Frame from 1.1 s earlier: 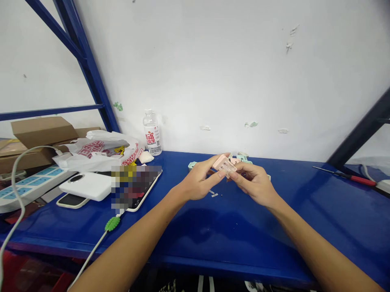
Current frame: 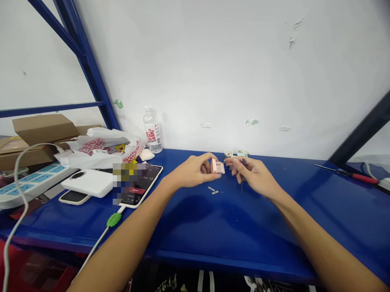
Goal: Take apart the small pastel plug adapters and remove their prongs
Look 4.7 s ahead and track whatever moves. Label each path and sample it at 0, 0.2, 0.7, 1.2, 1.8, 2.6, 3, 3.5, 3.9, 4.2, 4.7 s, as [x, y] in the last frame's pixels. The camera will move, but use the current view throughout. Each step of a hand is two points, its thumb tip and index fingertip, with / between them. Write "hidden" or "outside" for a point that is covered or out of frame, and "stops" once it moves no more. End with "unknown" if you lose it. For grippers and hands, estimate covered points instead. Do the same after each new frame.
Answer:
pink plug adapter: [218, 166] [204, 175] [203, 188] [202, 189] [203, 191] [203, 194] [199, 196] [205, 191] [219, 183] stops
small red screwdriver: [241, 180] [239, 172] [228, 176] [228, 178] [230, 176] hidden hidden hidden hidden hidden hidden
small metal prong: [215, 192] [215, 192] [215, 192] [215, 192] [217, 189] [218, 185] [220, 183] [219, 184] [223, 181] [224, 181] [226, 181]
left hand: [221, 178]/[219, 167] [206, 184]/[206, 175] [206, 201]/[208, 187] [210, 195]/[212, 188] [211, 193]/[213, 195] [215, 186]/[216, 189] [213, 195]/[212, 176] [207, 201]/[204, 191] [218, 192]/[219, 179] stops
right hand: [233, 160]/[226, 164] [239, 154]/[234, 167] [229, 162]/[230, 174] [227, 164]/[230, 176] [229, 162]/[231, 175] [221, 184]/[222, 189] [223, 183]/[225, 187] [222, 184]/[225, 189] [222, 182]/[227, 186] [223, 182]/[229, 187] [222, 182]/[231, 187]

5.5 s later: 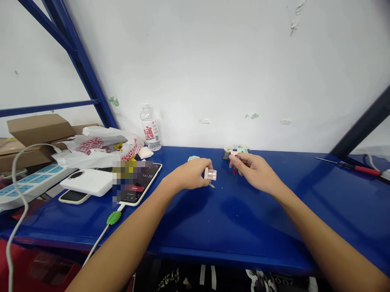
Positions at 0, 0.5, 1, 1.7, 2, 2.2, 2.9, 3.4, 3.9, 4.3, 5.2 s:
small red screwdriver: [235, 170] [229, 172] [233, 167] [237, 163] [237, 163] [236, 163] [236, 165] [232, 167] [229, 172] [226, 172] [224, 171]
left hand: [208, 181]/[211, 174] [211, 183]/[218, 174] [214, 187]/[220, 180] [223, 186]/[224, 183] [224, 184]/[221, 187] [224, 184]/[218, 188] [225, 189]/[225, 175] [225, 189]/[220, 184] [229, 197]/[218, 185] [228, 198]/[216, 181] [226, 198]/[215, 181]
right hand: [229, 157]/[231, 170] [226, 161]/[228, 171] [234, 153]/[232, 163] [244, 146]/[238, 157] [244, 146]/[238, 156] [243, 150]/[236, 159] [243, 155]/[235, 160] [239, 159]/[231, 162] [226, 171]/[227, 156] [228, 171]/[227, 155] [229, 172]/[224, 146]

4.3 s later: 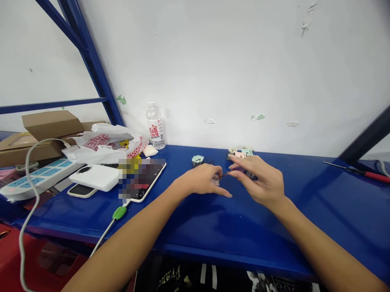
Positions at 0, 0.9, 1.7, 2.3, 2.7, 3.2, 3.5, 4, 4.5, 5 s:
pink plug adapter: [216, 180] [214, 179] [214, 179] [208, 179] stops
left hand: [233, 198]/[221, 181] [231, 198]/[219, 181] [228, 197]/[220, 178] [211, 189]/[212, 182] [213, 189]/[209, 184] [216, 191]/[212, 185] [211, 186]/[212, 186] [211, 186]/[212, 186] [212, 188]/[211, 186] [210, 185]/[211, 187]
right hand: [234, 172]/[235, 155] [235, 172]/[232, 146] [232, 172]/[223, 155] [228, 170]/[220, 158] [229, 169]/[221, 158] [230, 168]/[222, 157] [230, 167]/[223, 156] [234, 163]/[229, 155] [229, 167]/[223, 159] [231, 166]/[225, 158]

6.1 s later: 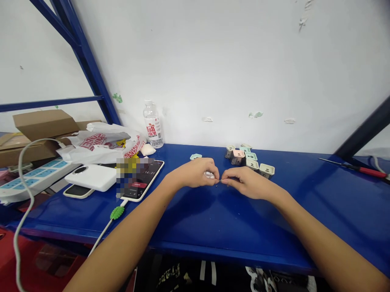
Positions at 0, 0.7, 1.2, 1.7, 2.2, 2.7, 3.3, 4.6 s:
small red screwdriver: hidden hidden hidden [231, 172] [230, 171] [234, 166] [235, 164] [232, 168]
left hand: [216, 182]/[218, 183] [215, 183]/[231, 164] [212, 179]/[226, 159] [208, 179]/[216, 174] [209, 180]/[216, 183] [216, 187]/[216, 183] [220, 183]/[216, 184] [215, 187]/[218, 186]
right hand: [223, 180]/[223, 187] [219, 179]/[225, 187] [227, 165]/[223, 163] [230, 160]/[227, 164] [229, 161]/[225, 164] [237, 155]/[232, 155] [240, 154]/[235, 153] [232, 167]/[230, 160]

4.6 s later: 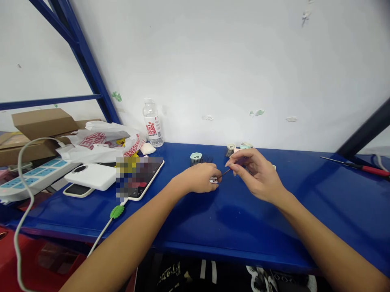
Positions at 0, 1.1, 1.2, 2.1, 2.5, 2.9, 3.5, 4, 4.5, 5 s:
pink plug adapter: [214, 180] [214, 181] [214, 181] [215, 182] [214, 183] [214, 182] [214, 182] [214, 182] [208, 169] [202, 153]
small red screwdriver: [233, 167] [231, 169] [230, 169] [225, 173] [225, 172] [224, 172] [223, 173] [224, 172] [250, 152] [240, 160]
left hand: [216, 186]/[219, 185] [215, 187]/[217, 187] [215, 187]/[217, 188] [215, 189]/[218, 190] [216, 188]/[217, 190] [216, 189]/[218, 190] [216, 189]/[217, 190] [216, 189]/[218, 190] [217, 173]/[213, 166] [208, 155]/[203, 150]
right hand: [233, 165]/[231, 158] [230, 169]/[227, 160] [230, 170]/[224, 159] [228, 169]/[219, 153] [228, 170]/[219, 150] [230, 169]/[220, 148] [228, 173]/[216, 156] [229, 172]/[215, 162] [255, 144]/[253, 132] [242, 151]/[237, 142]

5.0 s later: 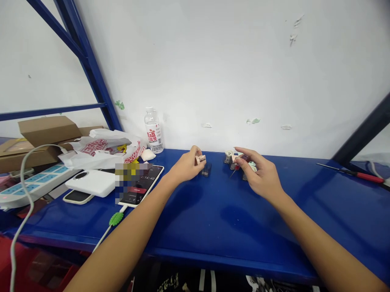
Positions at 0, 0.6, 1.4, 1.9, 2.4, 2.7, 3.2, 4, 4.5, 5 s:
pink plug adapter: [200, 160] [206, 163] [206, 169] [219, 182] hidden hidden hidden [191, 160] stops
small red screwdriver: [237, 167] [234, 167] [234, 169] [239, 167] [251, 168] hidden hidden hidden hidden hidden
dark translucent adapter cover: [207, 170] [207, 170] [207, 175] hidden hidden hidden hidden [189, 166] hidden hidden
cream plug adapter: [265, 175] [265, 175] [265, 175] [265, 175] [265, 175] [265, 175] [266, 174] [221, 178] [206, 179] [207, 173]
smoky translucent adapter cover: hidden hidden hidden hidden hidden [262, 181] [262, 182] [230, 182] stops
left hand: [206, 162]/[202, 156] [214, 173]/[215, 155] [215, 179]/[216, 168] [229, 186]/[224, 186] [224, 185]/[218, 183] [220, 180]/[217, 178] [202, 165]/[203, 159] [224, 189]/[221, 177] [207, 189]/[209, 175] [213, 175]/[215, 170]
right hand: [238, 159]/[234, 150] [234, 161]/[230, 152] [233, 163]/[229, 153] [240, 158]/[236, 148] [249, 151]/[244, 144] [260, 145]/[255, 145] [262, 181]/[264, 174] [223, 190]/[226, 182] [224, 189]/[221, 177] [227, 188]/[224, 172]

